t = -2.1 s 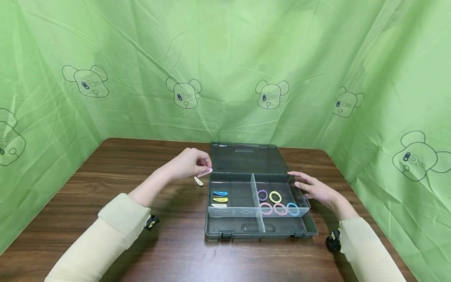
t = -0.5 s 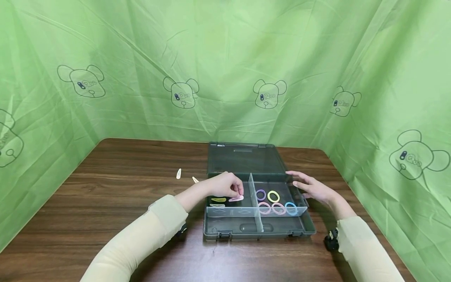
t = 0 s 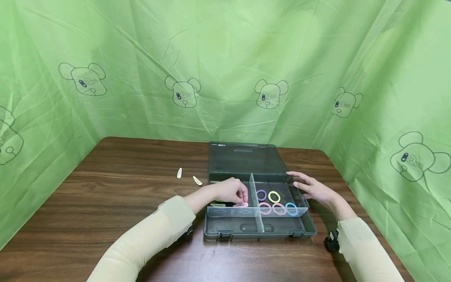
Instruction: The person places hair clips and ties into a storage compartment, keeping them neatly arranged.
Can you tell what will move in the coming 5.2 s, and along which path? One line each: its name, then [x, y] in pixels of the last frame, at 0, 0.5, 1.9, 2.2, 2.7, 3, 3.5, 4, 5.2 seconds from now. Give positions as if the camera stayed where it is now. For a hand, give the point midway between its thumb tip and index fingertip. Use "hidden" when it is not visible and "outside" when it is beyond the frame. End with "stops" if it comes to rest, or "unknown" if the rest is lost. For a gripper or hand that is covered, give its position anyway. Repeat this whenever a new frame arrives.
left hand: [243, 205] [245, 208] [240, 206] [236, 204] [225, 195] [213, 188] [199, 179] [196, 177] [196, 183]

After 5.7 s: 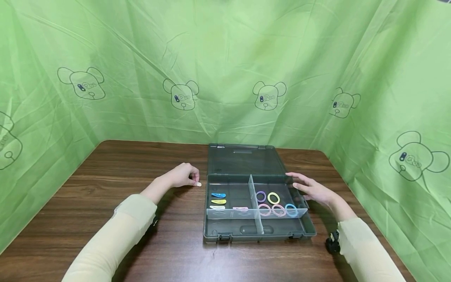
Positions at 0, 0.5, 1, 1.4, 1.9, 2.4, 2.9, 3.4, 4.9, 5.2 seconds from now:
off-white hair clip: [197, 183] [197, 183] [196, 179] [200, 176] [214, 176] [229, 180] [238, 186] [240, 194] [240, 202] [240, 202]
left hand: [195, 185] [194, 184] [194, 181] [198, 177] [213, 177] [227, 181] [237, 187] [240, 196] [240, 203] [239, 203]

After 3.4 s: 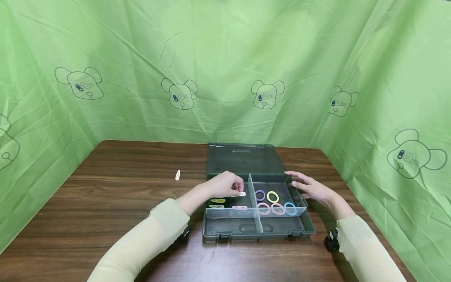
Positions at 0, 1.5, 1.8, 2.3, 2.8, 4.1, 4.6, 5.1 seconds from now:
left hand: [239, 195] [239, 202] [239, 202] [234, 195] [224, 187] [181, 169] [176, 174] [176, 175]

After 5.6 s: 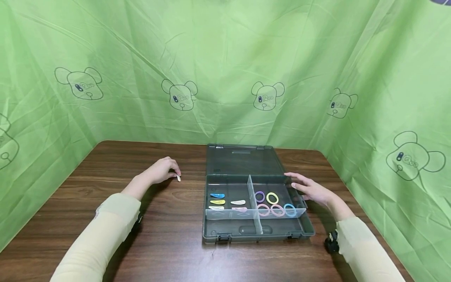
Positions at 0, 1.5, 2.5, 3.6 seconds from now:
cream hair clip: [178, 177] [186, 169] [210, 170] [237, 186]
left hand: [176, 178] [183, 170] [207, 171] [235, 187]

